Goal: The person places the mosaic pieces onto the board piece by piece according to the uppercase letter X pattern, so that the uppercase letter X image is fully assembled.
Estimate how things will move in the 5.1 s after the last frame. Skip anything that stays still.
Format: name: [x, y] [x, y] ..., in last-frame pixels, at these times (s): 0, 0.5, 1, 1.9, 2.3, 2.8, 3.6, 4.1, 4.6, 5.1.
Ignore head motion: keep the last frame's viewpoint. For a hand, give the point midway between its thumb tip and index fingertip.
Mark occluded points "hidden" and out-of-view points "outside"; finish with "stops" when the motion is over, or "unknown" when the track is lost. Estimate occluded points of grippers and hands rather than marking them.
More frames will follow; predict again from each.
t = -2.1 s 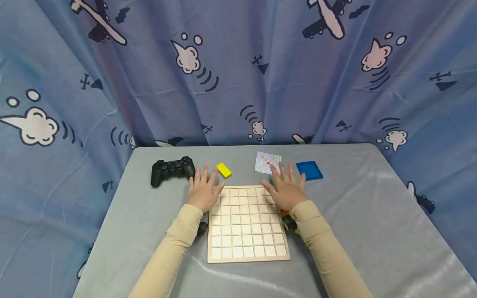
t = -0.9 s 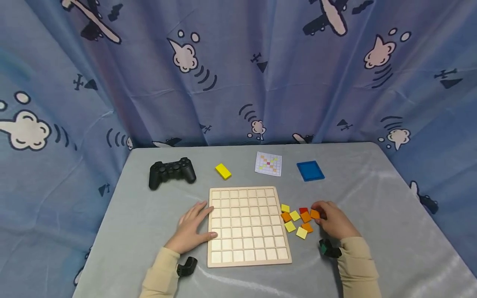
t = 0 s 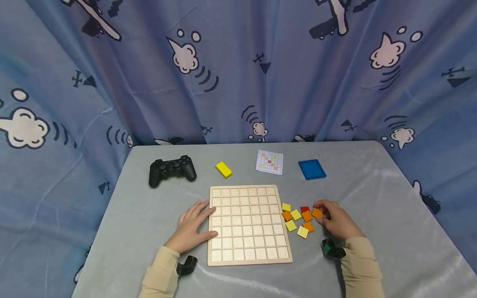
orange square tile: [317, 214] [317, 213] [318, 213] [301, 195] [258, 198] [227, 200] stops
right hand: [323, 213] [323, 214] [324, 214] [309, 194] [267, 195] [236, 196] [233, 198] [232, 199] [231, 200] [235, 195]

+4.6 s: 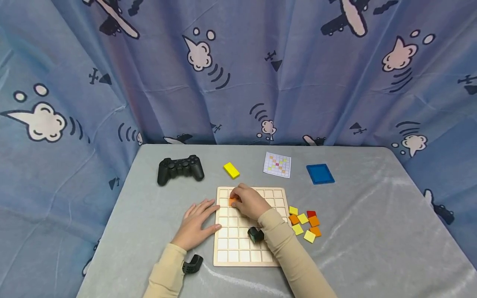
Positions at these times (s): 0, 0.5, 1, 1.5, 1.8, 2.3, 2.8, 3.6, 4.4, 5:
orange square tile: [314, 221] [314, 221] [314, 221] [314, 221] [313, 221] [314, 221] [314, 223] [297, 201] [272, 201] [271, 202]
right hand: [239, 201] [243, 196] [296, 201] [318, 220] [318, 223] [319, 222] [320, 220] [304, 197] [279, 196] [278, 199]

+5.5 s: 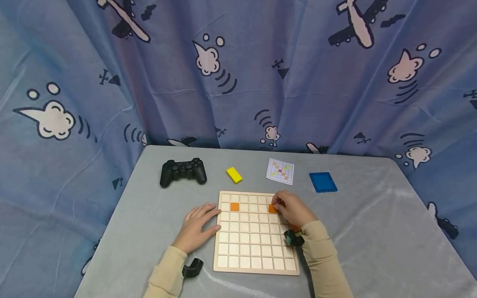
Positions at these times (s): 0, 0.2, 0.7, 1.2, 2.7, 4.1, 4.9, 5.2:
yellow square tile: hidden hidden hidden hidden [311, 245] [310, 243] [262, 217] [251, 216]
right hand: [282, 205] [282, 205] [280, 206] [279, 206] [317, 244] [318, 245] [272, 215] [260, 213]

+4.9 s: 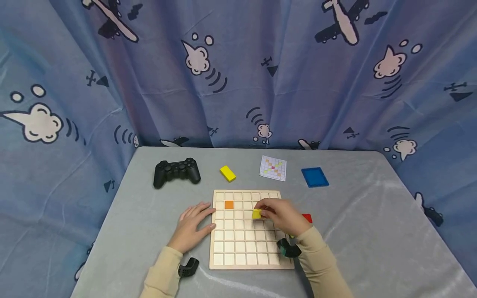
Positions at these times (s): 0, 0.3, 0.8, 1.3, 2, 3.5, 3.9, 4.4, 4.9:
yellow square tile: [256, 214] [245, 213] [238, 214] stops
right hand: [266, 211] [254, 210] [248, 211] [248, 211] [248, 212] [248, 211] [277, 211] [297, 214] [295, 212]

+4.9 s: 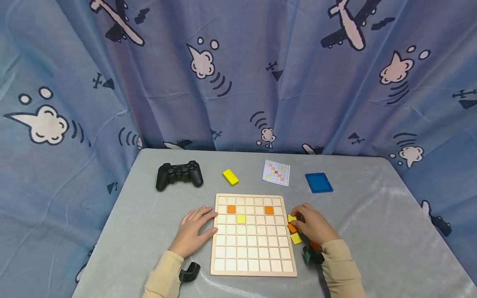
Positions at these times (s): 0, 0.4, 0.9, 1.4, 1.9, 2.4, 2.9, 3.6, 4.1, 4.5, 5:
yellow square tile: [292, 219] [293, 217] [291, 216] [268, 216] [260, 218] stops
right hand: [299, 218] [299, 217] [298, 213] [277, 213] [269, 215] [269, 216] [268, 216] [268, 217] [310, 238] [319, 247] [321, 246]

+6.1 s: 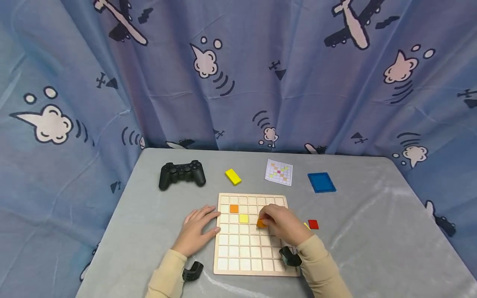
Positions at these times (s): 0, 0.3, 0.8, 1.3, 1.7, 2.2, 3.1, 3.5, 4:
orange square tile: [262, 223] [255, 228] stops
yellow square tile: [306, 225] [306, 225] [306, 225] [306, 225] [306, 225] [305, 227] [304, 229] [301, 224] [269, 223]
right hand: [270, 220] [264, 224] [261, 225] [261, 228] [263, 226] [300, 218] [309, 227] [307, 221] [277, 221]

